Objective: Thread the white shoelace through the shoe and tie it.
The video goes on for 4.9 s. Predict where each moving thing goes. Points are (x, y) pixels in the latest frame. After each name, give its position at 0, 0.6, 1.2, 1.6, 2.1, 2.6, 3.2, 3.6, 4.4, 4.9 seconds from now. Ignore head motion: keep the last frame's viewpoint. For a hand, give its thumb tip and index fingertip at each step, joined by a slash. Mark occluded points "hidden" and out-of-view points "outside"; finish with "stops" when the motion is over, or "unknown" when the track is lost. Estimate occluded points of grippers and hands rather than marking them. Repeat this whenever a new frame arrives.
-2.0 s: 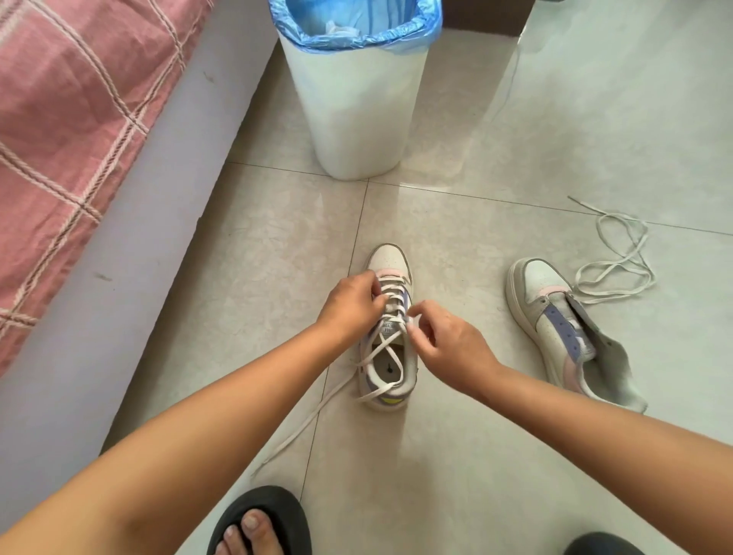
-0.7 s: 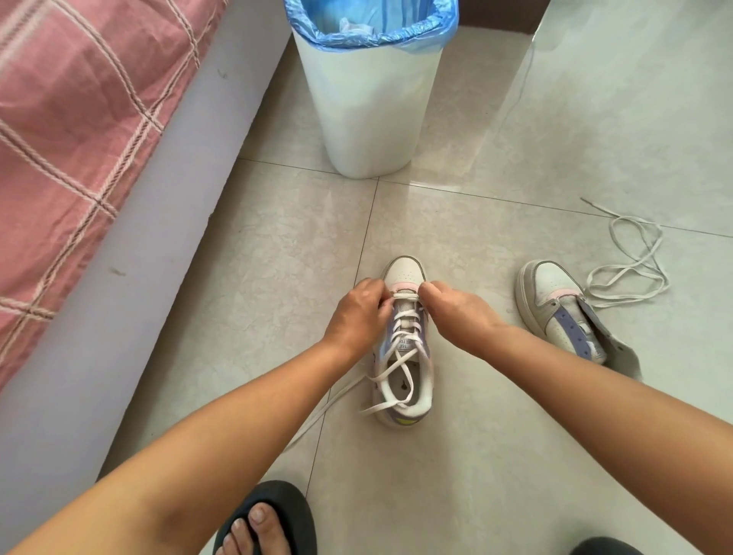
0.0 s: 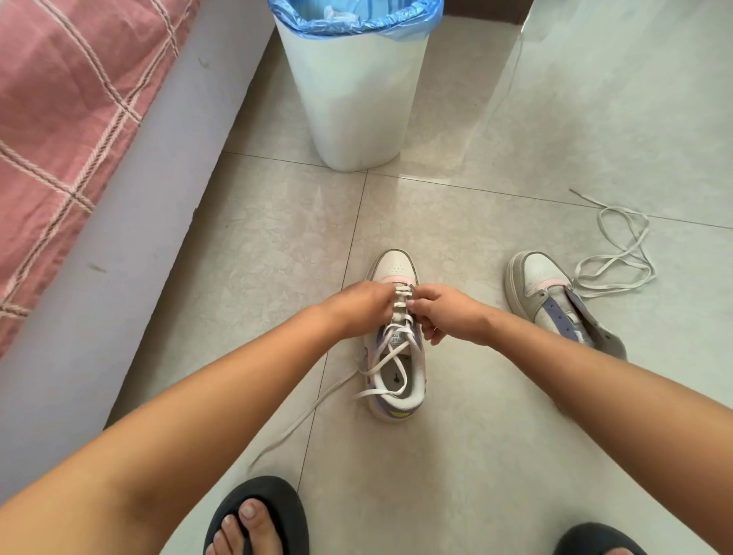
left hand: (390, 302)/(385, 308) (393, 298)/(389, 305) (393, 290)/(389, 292) (388, 290)/(389, 295) (391, 301)/(391, 300) (383, 304)/(390, 305) (388, 314)/(382, 318) (385, 316)/(382, 320) (380, 316)/(378, 319) (379, 324)/(379, 328)
right hand: (411, 304)/(412, 315) (414, 299)/(418, 311) (409, 291)/(407, 292) (407, 295)/(409, 297) (417, 299)/(414, 299) (411, 300)/(412, 302) (413, 305)/(410, 302) (409, 308)/(411, 311) (416, 319)/(415, 313) (410, 301)/(417, 305)

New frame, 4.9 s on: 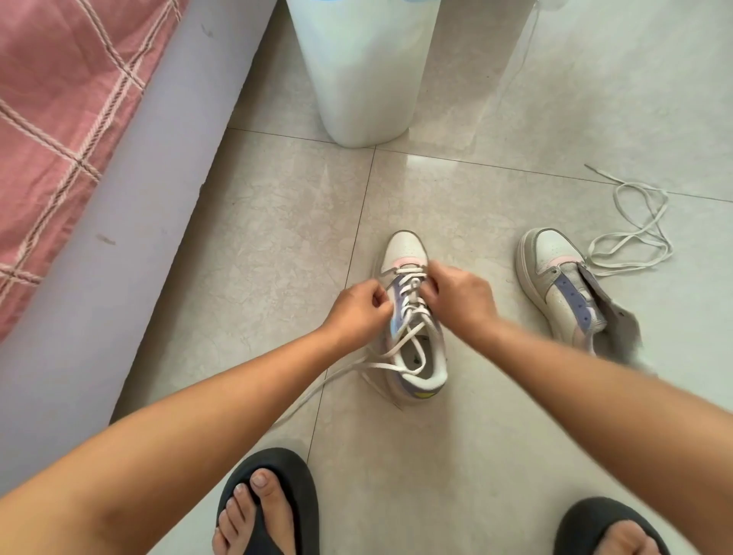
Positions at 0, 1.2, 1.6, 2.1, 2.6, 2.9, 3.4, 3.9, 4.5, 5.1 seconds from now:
left hand: (387, 300)/(387, 305) (383, 286)/(379, 293) (400, 281)/(388, 280) (387, 280)/(380, 286) (389, 270)/(389, 281) (404, 287)/(390, 306) (391, 293)/(387, 304) (396, 282)/(387, 289) (393, 293)/(387, 300) (396, 283)/(390, 294)
right hand: (419, 278)/(426, 282) (424, 274)/(428, 275) (407, 284)/(414, 278) (424, 286)/(426, 291) (424, 275)/(433, 282) (413, 292)/(421, 309) (448, 291)/(451, 302) (404, 284)/(414, 283) (408, 290)/(417, 302) (409, 289)/(419, 298)

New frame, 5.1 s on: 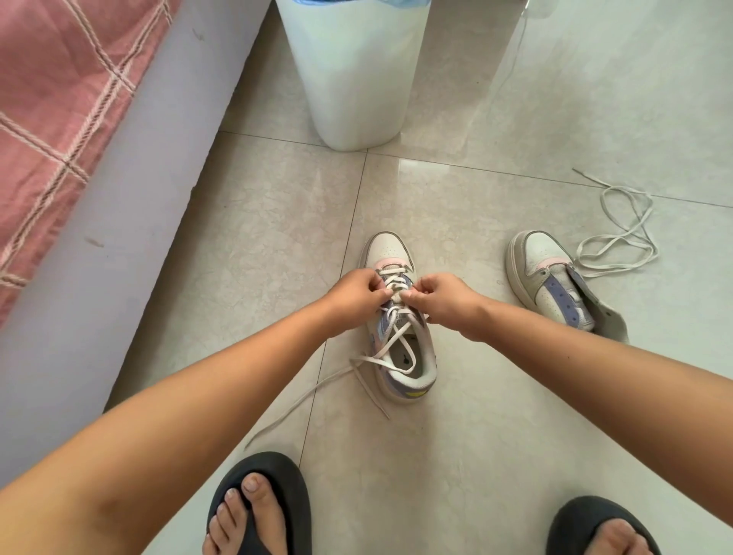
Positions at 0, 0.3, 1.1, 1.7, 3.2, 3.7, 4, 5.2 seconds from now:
laced white and purple sneaker: (399, 316) (397, 323) (398, 315) (398, 319) (401, 316) (406, 318) (407, 316) (407, 294)
white threaded shoelace: (395, 312) (396, 320) (397, 309) (399, 319) (405, 312) (405, 312) (409, 310) (424, 322)
left hand: (388, 285)/(382, 296) (401, 294)/(385, 314) (379, 287)/(381, 300) (393, 305)/(385, 311) (410, 356)/(386, 363) (416, 350)/(394, 338) (406, 336)/(392, 345) (427, 318)/(382, 293)
right hand: (401, 291)/(410, 299) (398, 298)/(407, 309) (417, 291)/(421, 299) (401, 307)/(416, 321) (436, 335)/(439, 353) (435, 347)/(452, 339) (438, 335)/(452, 337) (427, 347)/(433, 364)

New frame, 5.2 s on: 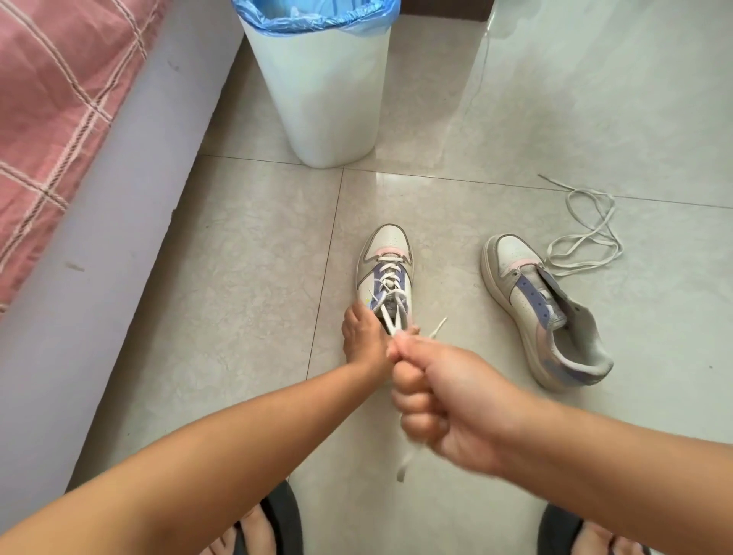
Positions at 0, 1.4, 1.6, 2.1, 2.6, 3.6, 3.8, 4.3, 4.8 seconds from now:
laced white and purple sneaker: (386, 301) (379, 293) (380, 292) (384, 293) (386, 290) (385, 284) stops
white threaded shoelace: (394, 324) (387, 305) (385, 303) (381, 284) (374, 274) (393, 211) (394, 205) (400, 187) (408, 196)
left hand: (406, 323)/(362, 301) (377, 297)/(375, 282) (378, 293)/(375, 292) (371, 255)/(378, 263) (361, 220)/(372, 246) (403, 60)/(441, 105) (424, 41)/(453, 75) (360, 82)/(357, 81) (363, 108)/(382, 145)
right hand: (399, 347)/(403, 363) (391, 306)/(381, 283) (386, 302)/(384, 294) (387, 306)/(383, 287) (405, 300)/(397, 293) (423, 148)/(415, 147) (391, 169)/(378, 168) (396, 102)/(376, 165) (392, 116)/(389, 146)

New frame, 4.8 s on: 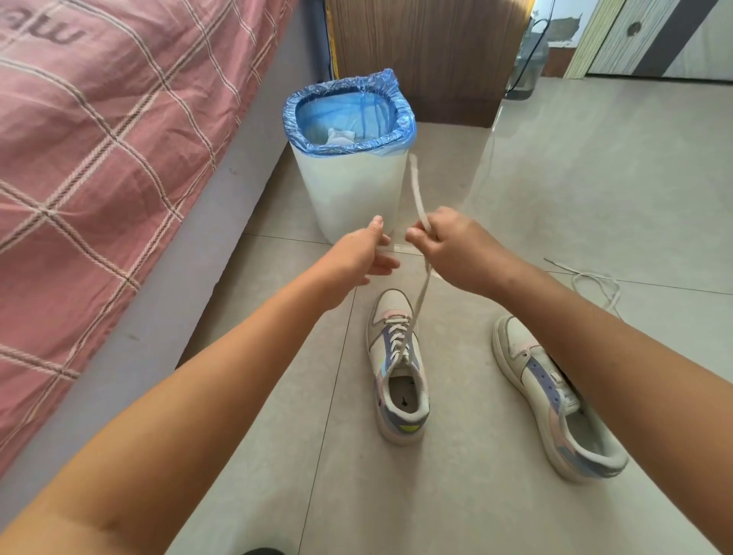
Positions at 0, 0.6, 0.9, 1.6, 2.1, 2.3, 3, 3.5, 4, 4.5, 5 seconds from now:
white threaded shoelace: (421, 286) (422, 259) (415, 307) (406, 352) (406, 351) (402, 350) (399, 341) (404, 344) (408, 339) (414, 352) (414, 354)
left hand: (384, 217)/(400, 243) (398, 216)/(401, 227) (329, 235)/(331, 251) (386, 326)/(382, 358) (389, 322)/(389, 328) (386, 320)/(385, 326) (398, 315)/(400, 325) (369, 366)/(378, 367) (406, 341)/(419, 342) (412, 350)/(402, 352) (373, 347)/(375, 335)
right hand: (408, 225)/(406, 246) (465, 182)/(430, 198) (516, 248)/(492, 254) (428, 344)/(453, 382) (434, 335)/(432, 337) (424, 322)/(424, 327) (393, 335)/(391, 351) (409, 358)/(402, 350) (414, 346)/(412, 348) (416, 352)/(431, 356) (432, 375)/(442, 387)

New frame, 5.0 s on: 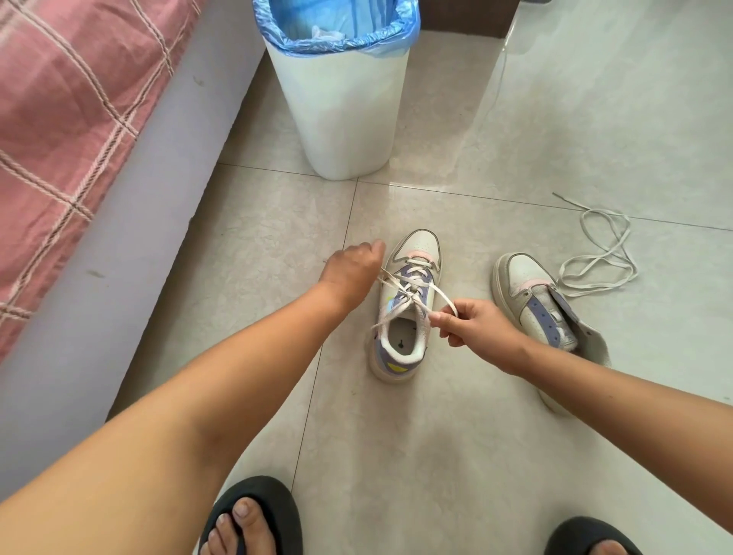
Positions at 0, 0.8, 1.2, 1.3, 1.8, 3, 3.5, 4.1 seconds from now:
laced white and purple sneaker: (404, 306) (404, 306) (404, 306) (404, 306) (404, 306) (404, 306) (404, 306) (425, 303)
white threaded shoelace: (410, 293) (414, 282) (418, 279) (422, 284) (414, 284) (418, 292) (416, 299) (430, 292)
left hand: (366, 286)/(368, 274) (420, 227)/(410, 222) (411, 253)/(400, 280) (400, 268)/(387, 289) (392, 268)/(415, 262) (370, 260)/(368, 260) (334, 270)/(345, 273) (405, 304)/(420, 280)
right hand: (428, 314)/(438, 327) (437, 260)/(423, 266) (417, 264)/(408, 277) (424, 272)/(418, 279) (425, 286)/(423, 280) (442, 317)/(452, 331) (453, 324)/(463, 339) (425, 323)/(420, 304)

